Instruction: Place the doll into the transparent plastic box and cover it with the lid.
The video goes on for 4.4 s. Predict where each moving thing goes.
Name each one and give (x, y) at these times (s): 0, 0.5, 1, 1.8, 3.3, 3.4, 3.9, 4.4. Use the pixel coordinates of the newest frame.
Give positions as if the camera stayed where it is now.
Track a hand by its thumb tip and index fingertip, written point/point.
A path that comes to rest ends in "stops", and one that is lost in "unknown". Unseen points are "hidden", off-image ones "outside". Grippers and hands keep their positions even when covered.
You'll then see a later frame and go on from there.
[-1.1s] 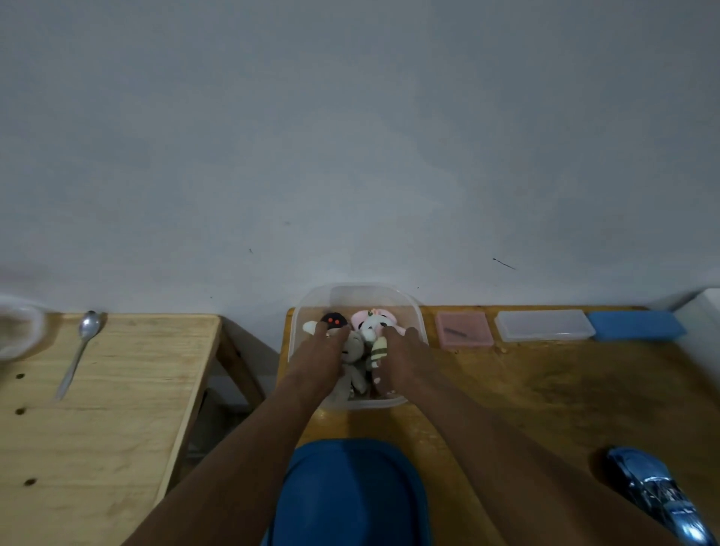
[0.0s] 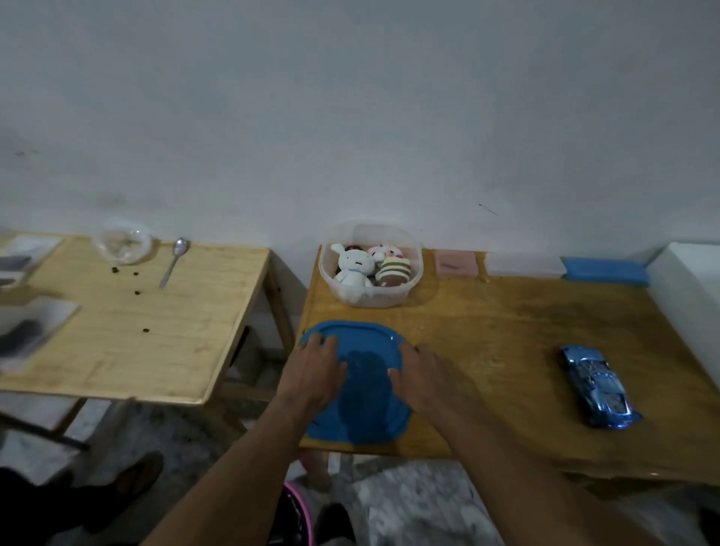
blue plastic lid: (356, 381) (354, 383) (358, 373) (373, 282) (374, 268) stops
left hand: (346, 360)/(336, 338) (319, 405)/(298, 367) (319, 404)/(293, 353) (342, 307)/(311, 261) (344, 269)/(326, 240) (344, 269)/(326, 240) (344, 271)/(328, 246) (343, 267)/(323, 248)
right hand: (388, 365)/(398, 350) (385, 406)/(403, 387) (404, 402)/(404, 377) (418, 300)/(424, 279) (404, 270)/(411, 258) (404, 271)/(411, 257) (404, 271)/(410, 260) (400, 266)/(407, 255)

